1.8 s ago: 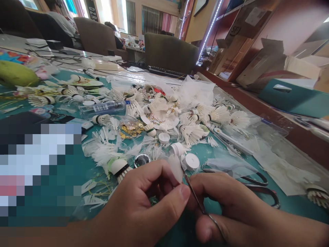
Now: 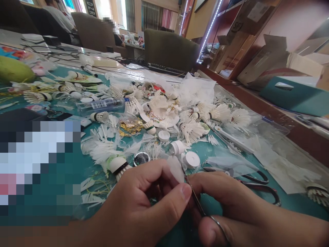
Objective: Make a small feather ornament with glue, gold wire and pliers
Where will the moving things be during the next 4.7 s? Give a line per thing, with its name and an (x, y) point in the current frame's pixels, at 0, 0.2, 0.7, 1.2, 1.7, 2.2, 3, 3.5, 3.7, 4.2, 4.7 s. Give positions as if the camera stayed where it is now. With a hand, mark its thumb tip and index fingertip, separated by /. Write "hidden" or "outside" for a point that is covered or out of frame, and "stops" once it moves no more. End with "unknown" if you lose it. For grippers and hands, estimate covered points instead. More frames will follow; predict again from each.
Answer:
small metal scissors: (197, 201) (197, 200) (199, 198) (198, 194) (198, 196) (199, 197) (200, 199) (200, 196) (199, 195) (200, 197) (200, 199)
left hand: (196, 189)/(186, 206) (192, 188)/(186, 207) (194, 191)/(188, 206) (197, 191)/(187, 201) (197, 191)/(187, 206) (194, 189)/(186, 208) (191, 186)/(185, 207) (191, 188)/(183, 207) (189, 186)/(183, 207) (190, 187)/(185, 208) (190, 191)/(185, 212)
right hand: (194, 246)/(189, 226) (194, 240)/(192, 227) (195, 239)/(194, 224) (188, 237)/(193, 214) (187, 237)/(193, 218) (192, 243)/(194, 217) (195, 245)/(200, 221) (189, 234)/(196, 217) (186, 228)/(197, 216) (192, 242)/(199, 221) (193, 242)/(192, 218)

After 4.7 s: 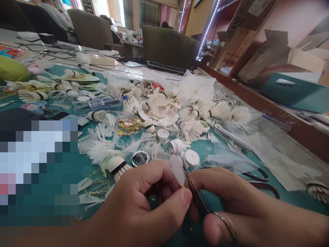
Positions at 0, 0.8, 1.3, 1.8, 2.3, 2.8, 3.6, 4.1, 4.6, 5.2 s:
white feather on gold wire: (178, 171) (179, 172) (179, 172) (179, 174) (179, 174) (180, 175) (180, 175) (179, 174) (179, 173) (176, 164)
right hand: (192, 244)/(191, 217) (187, 244)/(197, 222) (189, 242)/(194, 219) (189, 237)/(192, 217) (188, 240)/(195, 219) (190, 238)/(191, 217) (195, 241)/(191, 217) (187, 242)/(190, 220) (192, 241)/(195, 219) (202, 246)/(200, 218)

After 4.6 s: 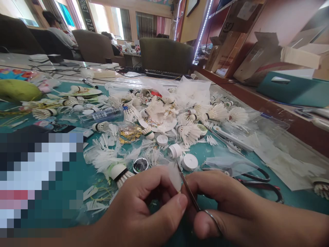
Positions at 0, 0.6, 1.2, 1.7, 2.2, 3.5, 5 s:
white feather on gold wire: (175, 177) (172, 169) (170, 170) (174, 174) (177, 177) (172, 170) (180, 179)
small metal scissors: (192, 196) (196, 199) (196, 200) (198, 197) (199, 194) (204, 201) (207, 192)
left hand: (187, 196)/(180, 214) (186, 191)/(180, 209) (187, 194)/(178, 206) (189, 200)/(172, 213) (182, 197)/(170, 213) (183, 193)/(172, 206) (187, 202)/(171, 216)
right hand: (181, 237)/(190, 220) (188, 241)/(194, 219) (192, 242)/(191, 221) (191, 236)/(194, 220) (194, 231)/(193, 219) (198, 246)/(203, 221) (210, 235)/(205, 215)

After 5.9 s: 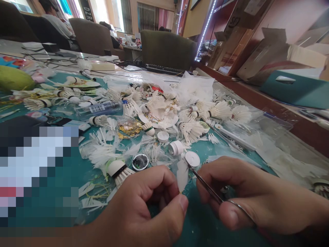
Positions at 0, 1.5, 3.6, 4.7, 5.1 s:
small metal scissors: (212, 191) (213, 191) (214, 186) (217, 185) (218, 186)
right hand: (217, 230)/(211, 213) (229, 242)/(215, 217) (223, 233)/(217, 209) unknown

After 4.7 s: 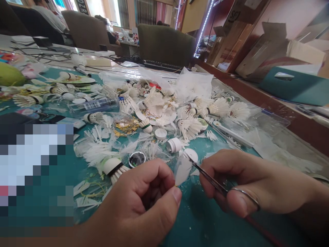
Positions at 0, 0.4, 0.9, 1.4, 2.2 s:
white feather on gold wire: (182, 172) (183, 171) (184, 169) (186, 167) (185, 161)
small metal scissors: (215, 183) (216, 183) (219, 179) (224, 178) (233, 179)
left hand: (187, 189)/(171, 206) (185, 189)/(171, 205) (185, 187)/(173, 198) (183, 183)/(172, 192) (181, 175)/(172, 188)

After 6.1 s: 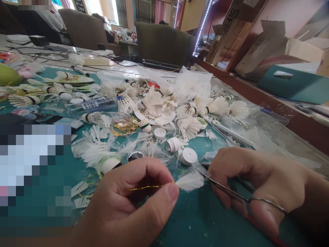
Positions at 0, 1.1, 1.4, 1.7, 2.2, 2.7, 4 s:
small metal scissors: (229, 190) (228, 190) (227, 189) (226, 188) (224, 186) (221, 185) (224, 190)

